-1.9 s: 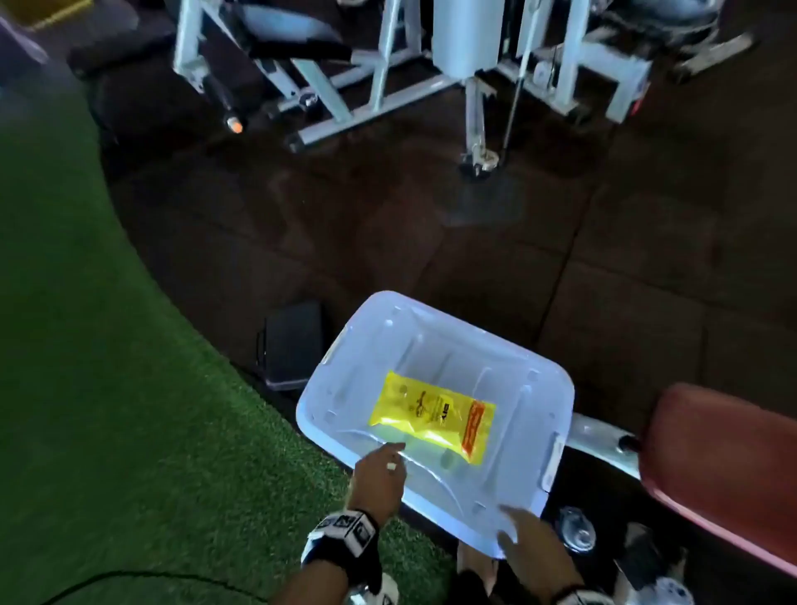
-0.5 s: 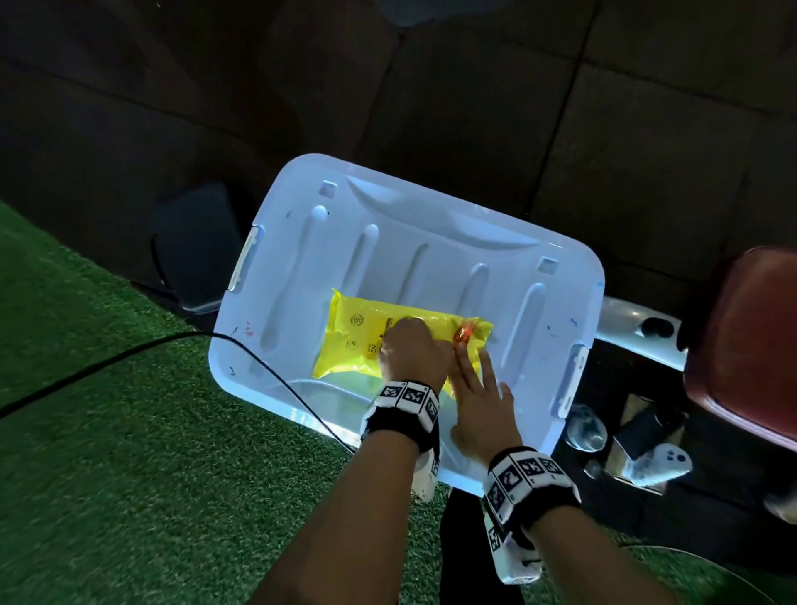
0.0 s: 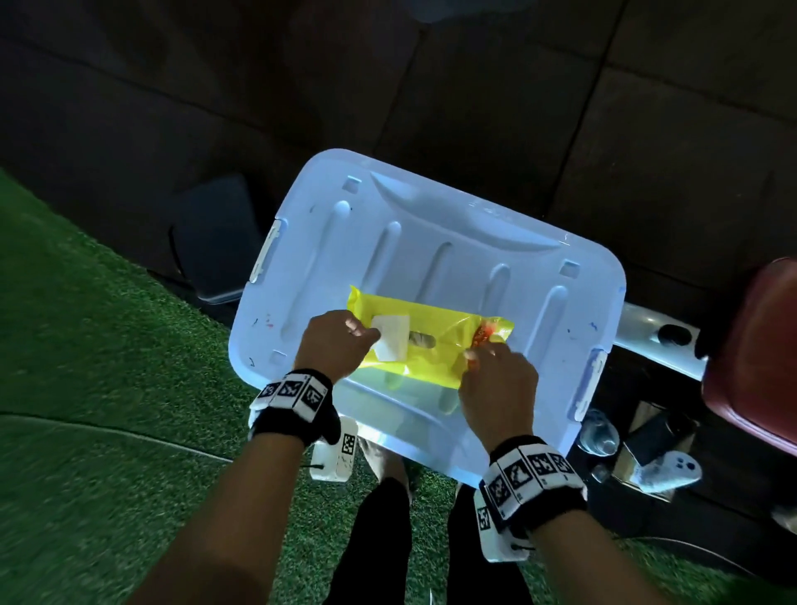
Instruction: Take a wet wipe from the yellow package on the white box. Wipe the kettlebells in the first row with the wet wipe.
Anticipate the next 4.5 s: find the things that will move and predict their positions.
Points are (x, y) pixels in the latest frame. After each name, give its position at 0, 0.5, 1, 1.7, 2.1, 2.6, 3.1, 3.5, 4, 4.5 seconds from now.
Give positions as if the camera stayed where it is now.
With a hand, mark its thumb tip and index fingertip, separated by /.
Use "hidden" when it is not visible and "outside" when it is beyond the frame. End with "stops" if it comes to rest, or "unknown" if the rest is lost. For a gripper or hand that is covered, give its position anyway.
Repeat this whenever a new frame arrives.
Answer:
yellow wet wipe package: (428, 341) (422, 345) (417, 345) (420, 344) (433, 360) hidden hidden hidden hidden hidden
white wet wipe: hidden hidden (482, 345) (506, 387) (685, 588) outside outside outside outside outside
left hand: (377, 330)/(366, 343) (375, 324)/(367, 333) (382, 330)/(374, 334) (448, 401)/(438, 336) (478, 470)/(494, 407) outside outside outside outside outside
right hand: (472, 377)/(465, 359) (423, 333)/(423, 337) (500, 354)/(504, 361) (501, 389)/(495, 370) (681, 581)/(694, 572) outside outside outside outside outside

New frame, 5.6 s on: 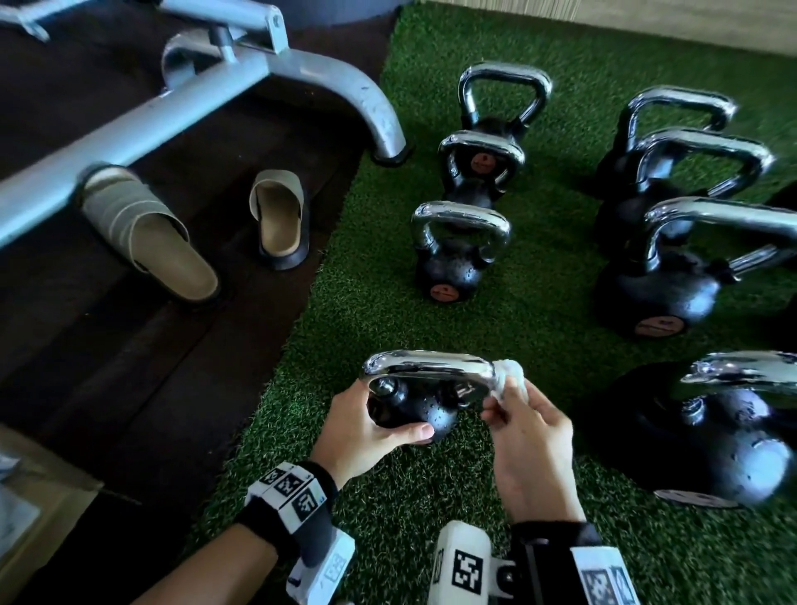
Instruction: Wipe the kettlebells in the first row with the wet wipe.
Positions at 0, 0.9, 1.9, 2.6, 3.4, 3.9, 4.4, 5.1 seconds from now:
white wet wipe: (507, 378) (436, 391) (406, 351) (372, 374) (405, 327) (411, 327) (440, 407) (406, 382)
small black kettlebell with chrome handle: (421, 397) (422, 407) (429, 398) (427, 388) (425, 378) (430, 377) (428, 374) (424, 383)
left hand: (433, 432)/(407, 376) (408, 374)/(437, 375) (397, 375)/(403, 346) (369, 386)/(365, 369) (405, 324)/(398, 315) (413, 331)/(409, 322) (440, 422)/(438, 401) (399, 397)/(392, 378)
right hand: (510, 379)/(491, 377) (442, 420)/(456, 394) (438, 402)/(449, 395) (438, 397)/(447, 400) (427, 382)/(433, 383) (434, 380)/(446, 385) (441, 381)/(447, 393) (443, 332)/(443, 324)

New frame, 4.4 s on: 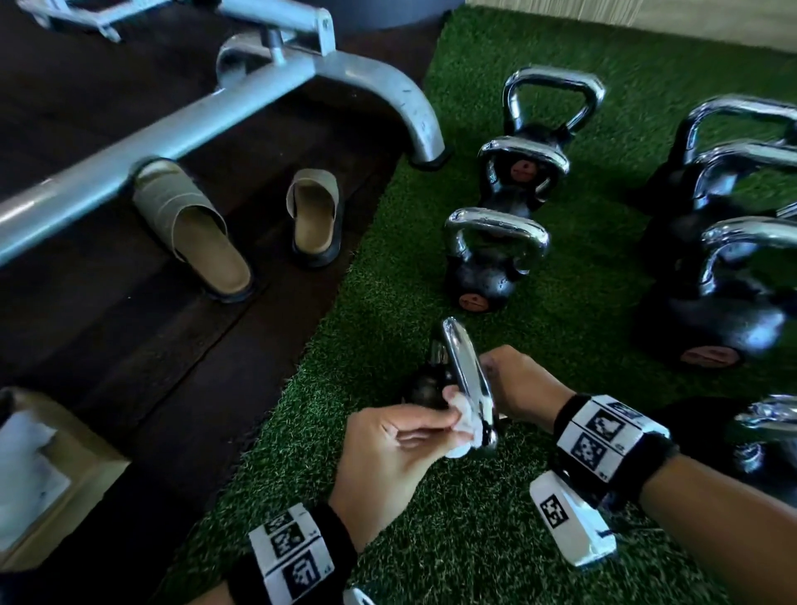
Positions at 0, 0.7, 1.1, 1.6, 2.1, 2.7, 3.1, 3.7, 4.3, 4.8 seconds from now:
white wet wipe: (461, 423) (427, 392) (406, 340) (476, 312) (465, 358) (459, 332) (455, 314) (429, 355) (425, 379) (397, 394)
small black kettlebell with chrome handle: (451, 387) (446, 396) (446, 396) (446, 391) (446, 390) (444, 387) (440, 381) (423, 368) (423, 377) (429, 385)
left hand: (460, 438)/(458, 416) (418, 407)/(413, 387) (392, 344)/(407, 328) (436, 432)/(419, 339) (464, 412)/(451, 337) (468, 407)/(456, 326) (452, 430)/(445, 332) (440, 405)/(465, 337) (425, 427)/(436, 380) (428, 441)/(444, 355)
right hand: (464, 394)/(468, 409) (469, 344)/(470, 335) (411, 348)/(408, 314) (475, 312)/(480, 295) (454, 357)/(456, 351) (453, 340)/(448, 329) (456, 311)/(447, 295) (428, 356)/(427, 340) (425, 384)/(411, 365) (420, 399)/(405, 390)

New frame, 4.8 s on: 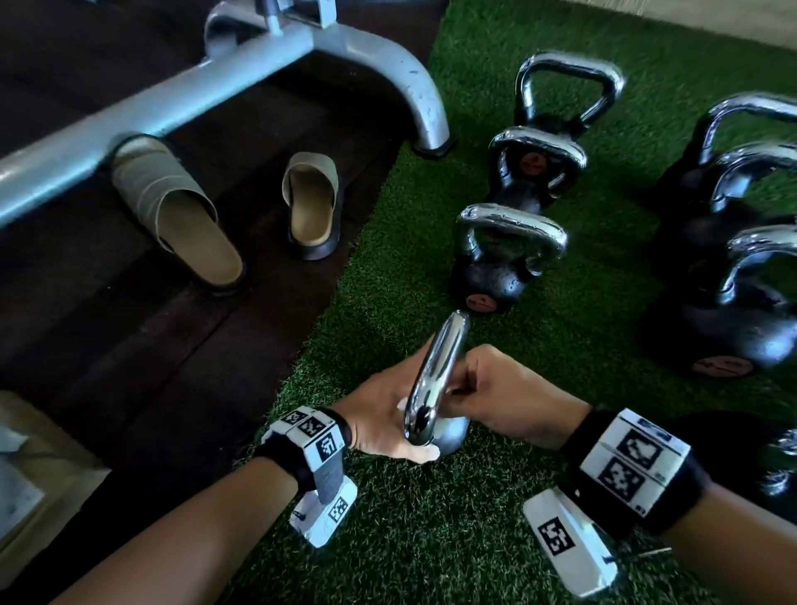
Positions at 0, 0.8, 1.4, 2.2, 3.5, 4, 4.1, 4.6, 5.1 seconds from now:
white wet wipe: (406, 405) (454, 358) (464, 381) (477, 412) (601, 292) (604, 207) (594, 197) (517, 212) (547, 224)
small black kettlebell with chrome handle: (437, 393) (440, 383) (443, 395) (441, 402) (456, 411) hidden hidden hidden hidden
small black kettlebell with chrome handle: (501, 258) (501, 258) (501, 258) (501, 258) (501, 258) (505, 250) (501, 252) (487, 246) (494, 247)
left hand: (435, 453)/(454, 362) (438, 439)/(469, 354) (444, 455)/(459, 353) (438, 436)/(460, 352) (380, 358)/(425, 330) (474, 278)/(478, 238) (483, 280)/(492, 247) (497, 258)/(489, 258) (493, 267)/(494, 255)
right hand: (431, 411)/(414, 401) (443, 376)/(451, 361) (454, 358)/(466, 354) (468, 416)/(449, 406) (589, 305)/(571, 283) (588, 210)/(598, 197) (581, 202)/(590, 180) (511, 211)/(508, 205) (554, 208)/(541, 209)

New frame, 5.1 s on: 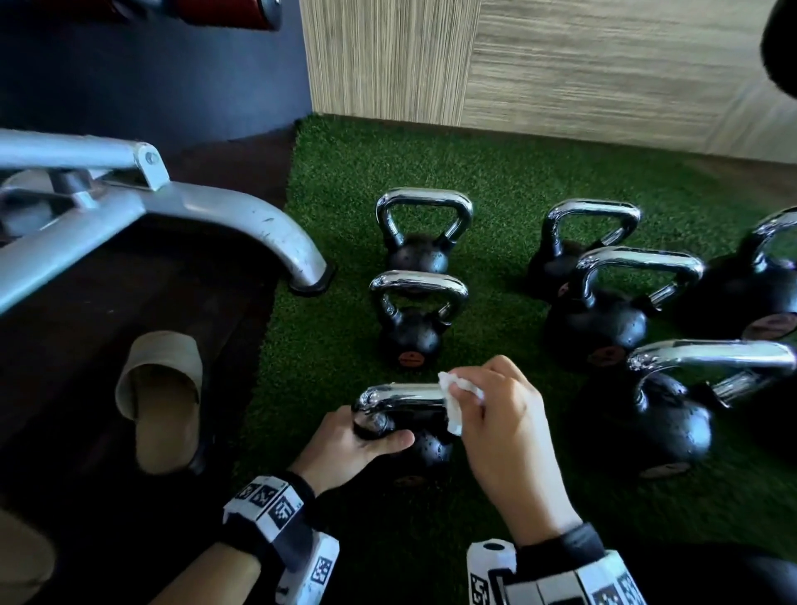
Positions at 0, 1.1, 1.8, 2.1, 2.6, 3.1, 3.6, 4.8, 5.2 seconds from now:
white wet wipe: (456, 399) (508, 399) (419, 399) (419, 386) (388, 392) (353, 416) (360, 412) (420, 400) (414, 440)
small black kettlebell with chrome handle: (406, 433) (419, 439) (419, 439) (426, 432) (421, 433) (418, 433) (416, 423) (428, 419) (426, 419)
left hand: (411, 442)/(408, 423) (359, 460)/(357, 463) (405, 383)/(426, 371) (414, 392)/(421, 366) (373, 403)/(378, 379) (347, 418)/(354, 403) (369, 413)/(361, 403) (409, 412)/(415, 394) (411, 453)/(408, 446)
right hand: (457, 380)/(444, 381) (508, 387)/(522, 382) (423, 416)/(439, 385) (452, 458)/(463, 398) (430, 442)/(443, 426) (430, 442)/(443, 426) (442, 463)/(461, 442) (422, 433)/(420, 404) (423, 437)/(422, 405)

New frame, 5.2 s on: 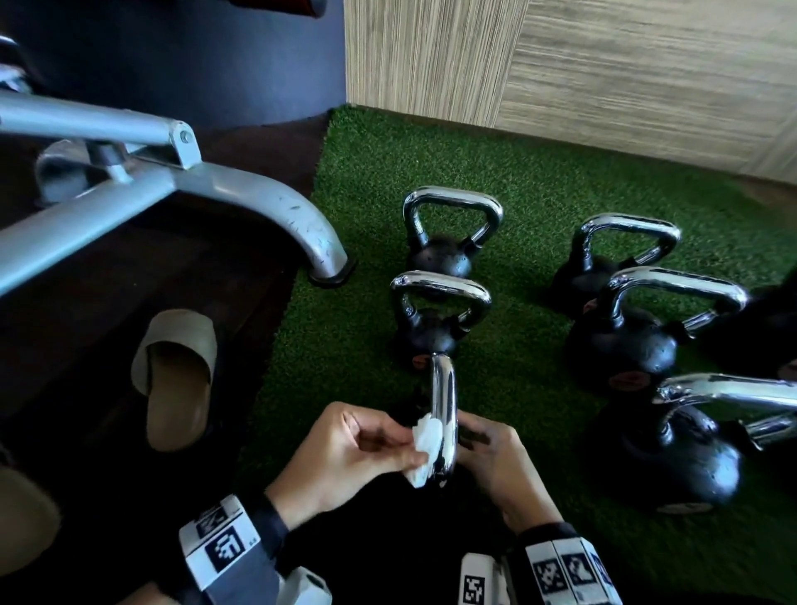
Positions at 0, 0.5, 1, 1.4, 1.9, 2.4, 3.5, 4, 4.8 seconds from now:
white wet wipe: (425, 449) (418, 474) (406, 401) (419, 382) (473, 387) (436, 388) (413, 369) (393, 413) (398, 434)
small black kettlebell with chrome handle: (436, 427) (435, 424) (428, 431) (428, 431) (428, 425) (414, 413) (408, 406) (398, 400) (405, 413)
left hand: (420, 463)/(418, 455) (409, 479)/(418, 470) (401, 412)/(407, 395) (407, 368)/(399, 355) (428, 518)/(413, 378) (424, 460)/(430, 381) (419, 453)/(422, 394) (413, 445)/(413, 427) (413, 468)/(415, 436)
right hand: (432, 445)/(433, 412) (432, 450)/(432, 418) (428, 428)/(429, 374) (423, 403)/(428, 378) (472, 392)/(479, 380) (436, 381)/(436, 372) (415, 370)/(413, 361) (394, 412)/(394, 403) (398, 427)/(383, 428)

